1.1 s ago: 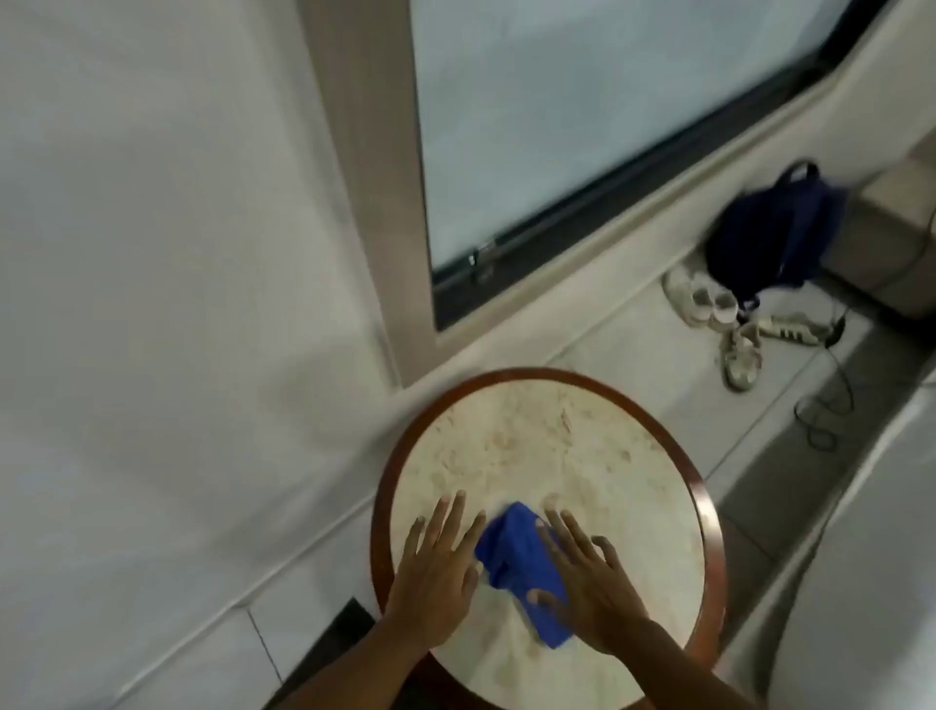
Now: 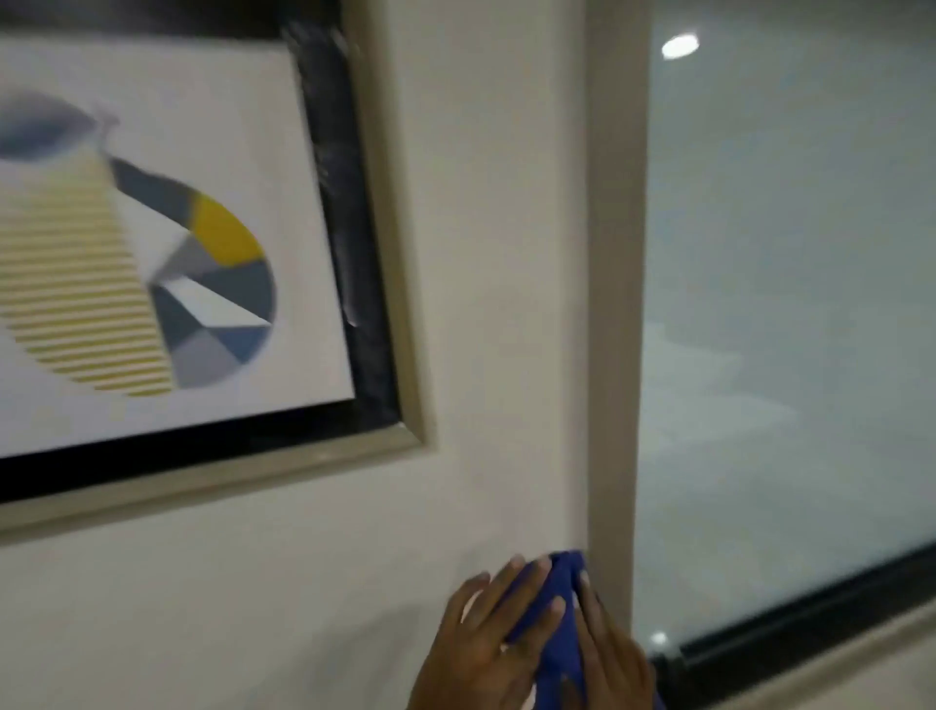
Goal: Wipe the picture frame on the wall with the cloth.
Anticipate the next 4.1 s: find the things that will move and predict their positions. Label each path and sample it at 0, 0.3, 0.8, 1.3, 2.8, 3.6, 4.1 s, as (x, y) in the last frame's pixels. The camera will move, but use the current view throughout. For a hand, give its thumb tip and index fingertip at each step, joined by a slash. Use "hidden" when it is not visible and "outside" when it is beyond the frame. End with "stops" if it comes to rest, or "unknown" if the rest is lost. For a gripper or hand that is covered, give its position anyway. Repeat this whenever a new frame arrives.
blue cloth: (553, 629) (397, 360) (355, 303) (334, 312) (321, 345) (320, 264) (319, 389)
left hand: (534, 629)/(552, 573) (330, 329)/(316, 246) (264, 287)/(223, 207) (257, 287)/(226, 209) (253, 302)/(222, 215) (258, 295)/(227, 213) (235, 294)/(223, 211)
right hand: (538, 622)/(543, 560) (380, 372)/(408, 294) (268, 274)/(343, 215) (256, 312)/(313, 248) (260, 293)/(342, 249) (263, 218)/(307, 163) (283, 388)/(348, 324)

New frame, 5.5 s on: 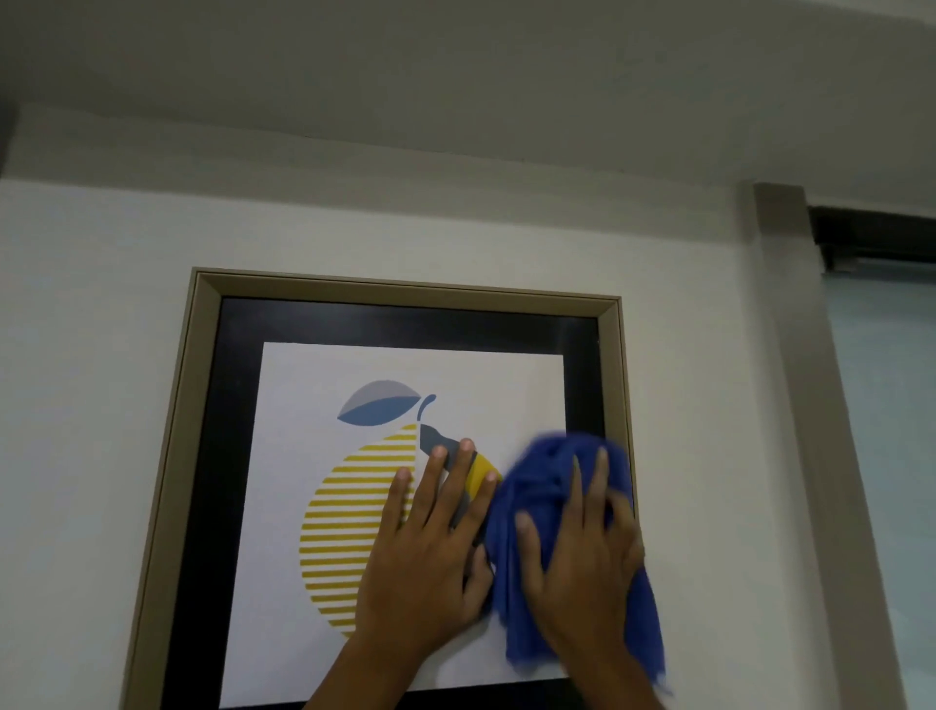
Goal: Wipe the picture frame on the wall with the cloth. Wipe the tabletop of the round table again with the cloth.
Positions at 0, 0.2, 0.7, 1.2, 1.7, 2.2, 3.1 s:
blue cloth: (573, 550) (560, 403) (575, 625) (574, 596) (568, 408) outside hidden
left hand: (484, 537)/(483, 470) (477, 544)/(483, 469) (474, 540)/(480, 465) (503, 553)/(482, 467) (498, 546)/(483, 470) (566, 635)/(543, 553) unknown
right hand: (523, 500)/(592, 445) (521, 371)/(565, 322) (523, 572)/(577, 502) (522, 568)/(577, 505) (527, 397)/(561, 347) (620, 694)/(612, 620) unknown

